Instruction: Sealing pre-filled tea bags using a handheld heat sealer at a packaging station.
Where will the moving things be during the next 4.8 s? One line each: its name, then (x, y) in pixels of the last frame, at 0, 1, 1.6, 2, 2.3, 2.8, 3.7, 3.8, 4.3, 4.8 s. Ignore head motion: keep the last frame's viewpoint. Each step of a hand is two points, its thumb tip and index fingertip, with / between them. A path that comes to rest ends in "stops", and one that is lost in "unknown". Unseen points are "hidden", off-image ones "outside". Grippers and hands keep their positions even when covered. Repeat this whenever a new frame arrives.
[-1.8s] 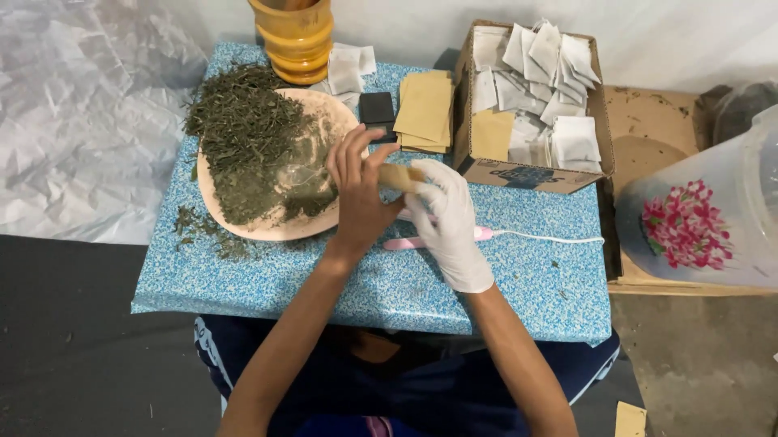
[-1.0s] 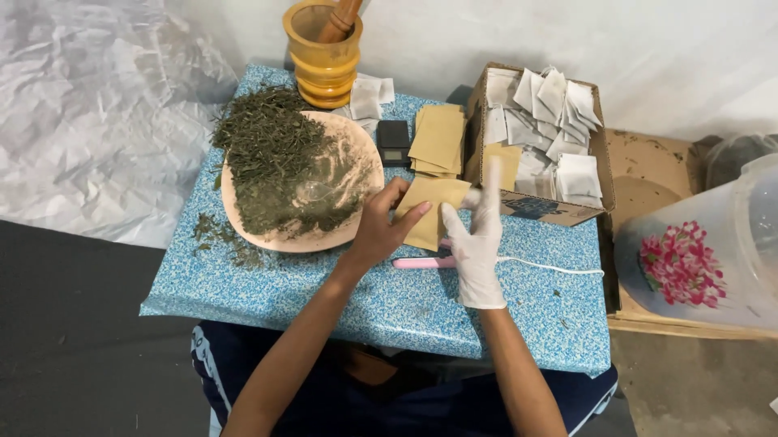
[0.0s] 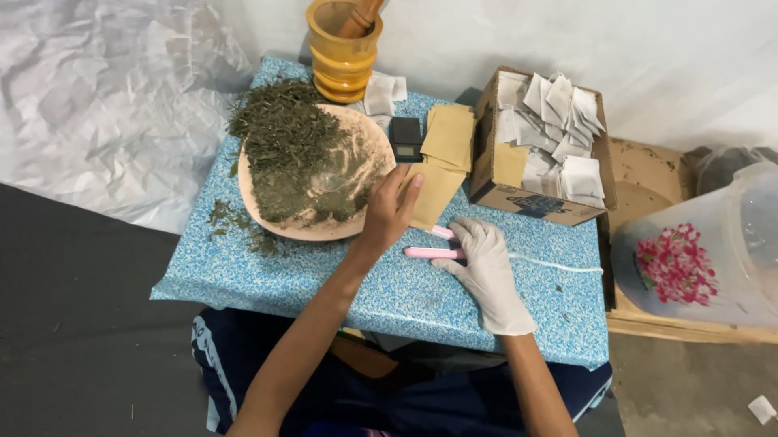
brown paper sachet: (432, 195) (437, 212) (434, 208) (434, 209) (432, 211) (430, 210) (437, 211) (438, 212) (434, 212) (442, 210)
pink handheld heat sealer: (449, 246) (466, 197) (469, 195) (468, 196) (466, 198) (463, 196) (462, 199) (463, 200) (463, 201) (468, 197)
left hand: (422, 176)/(421, 153) (435, 195)/(433, 180) (426, 178)/(427, 197) (426, 184)/(435, 193) (450, 197)/(442, 181) (445, 195)/(440, 183) (452, 201)/(443, 188) (453, 203)/(443, 189) (449, 208)/(441, 188) (446, 197)/(441, 201)
right hand: (433, 268)/(450, 224) (435, 219)/(459, 180) (438, 205)/(462, 190) (439, 207)/(462, 193) (439, 210)/(460, 194) (442, 206)/(462, 187) (470, 198)/(473, 206) (469, 198)/(475, 208) (475, 194)/(480, 209) (483, 191)/(485, 206)

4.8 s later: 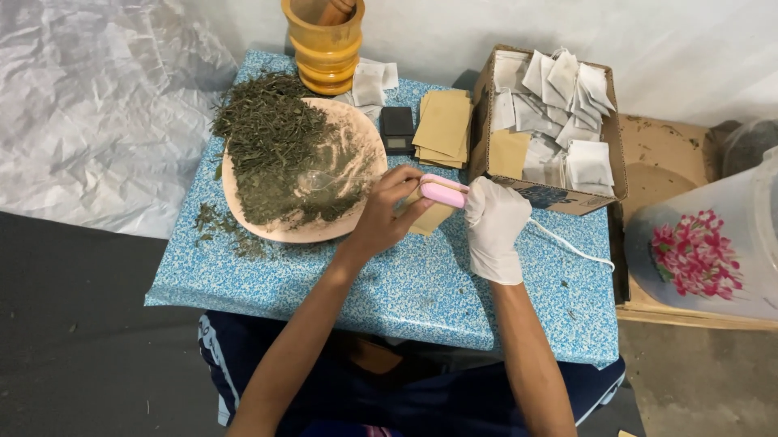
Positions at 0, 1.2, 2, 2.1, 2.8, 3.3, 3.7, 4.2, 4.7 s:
brown paper sachet: (429, 211) (432, 211) (414, 194) (410, 195) (410, 195) (417, 198) (416, 192) (418, 187) (421, 196)
pink handheld heat sealer: (458, 195) (463, 195) (471, 186) (470, 185) (469, 180) (474, 183) (491, 187) (492, 183) (477, 182)
left hand: (433, 198)/(429, 201) (435, 195)/(423, 204) (415, 180)/(408, 187) (417, 182)/(406, 185) (419, 183)/(407, 183) (422, 184)/(410, 190) (420, 173)/(414, 193) (416, 164)/(411, 194) (427, 174)/(407, 191)
right hand: (474, 188)/(479, 203) (471, 185)/(480, 192) (442, 203)/(477, 171) (440, 205)/(474, 175) (445, 193)/(479, 177) (443, 194)/(475, 167) (473, 214)/(503, 182) (471, 209)/(504, 179) (449, 213)/(488, 175)

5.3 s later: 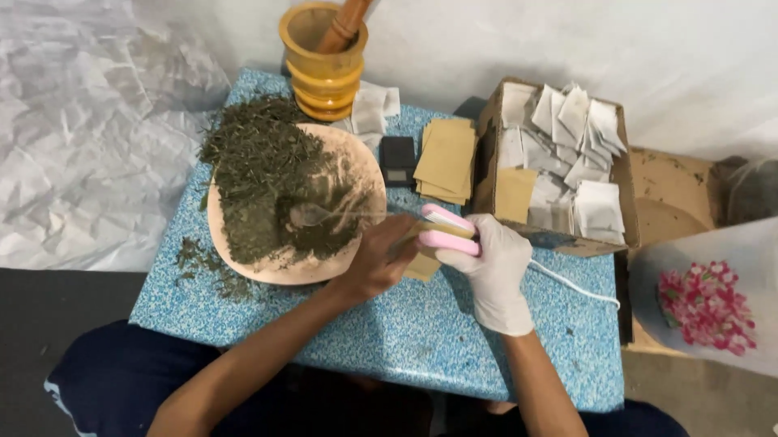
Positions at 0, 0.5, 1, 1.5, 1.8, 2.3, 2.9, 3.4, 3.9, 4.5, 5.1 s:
brown paper sachet: (429, 252) (426, 263) (425, 264) (425, 267) (427, 266) (418, 270) (419, 263) stops
pink handheld heat sealer: (463, 235) (461, 243) (459, 242) (459, 242) (460, 243) (453, 251) (456, 244) (457, 249) (459, 250) (456, 249) (449, 244)
left hand: (427, 233)/(424, 243) (424, 238)/(430, 251) (422, 238)/(423, 253) (423, 237)/(422, 253) (437, 259)/(431, 237) (426, 251)/(426, 237) (416, 245)/(419, 232) stops
right hand: (431, 259)/(465, 228) (427, 256)/(463, 239) (426, 254)/(463, 240) (424, 255)/(459, 241) (427, 253)/(460, 241) (417, 259)/(448, 232) (433, 256)/(478, 249) (440, 263)/(469, 205) (501, 250)/(503, 248) (445, 298)/(495, 183) (429, 264)/(450, 218)

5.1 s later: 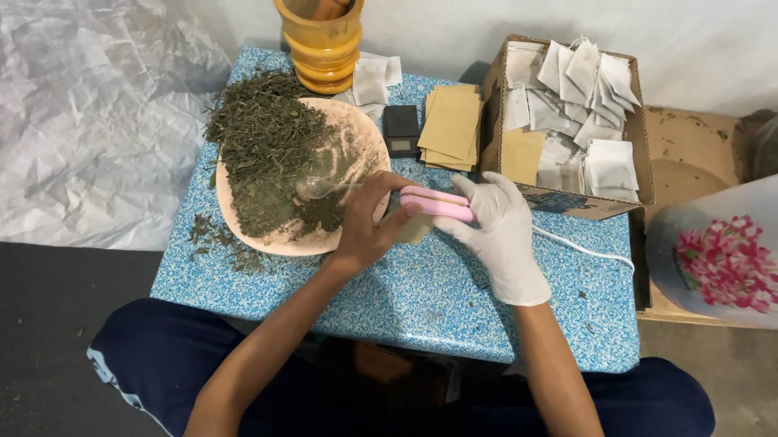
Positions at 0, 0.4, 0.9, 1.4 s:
right hand: (434, 229)/(453, 182) (430, 221)/(463, 203) (430, 224)/(466, 207) (430, 217)/(462, 202)

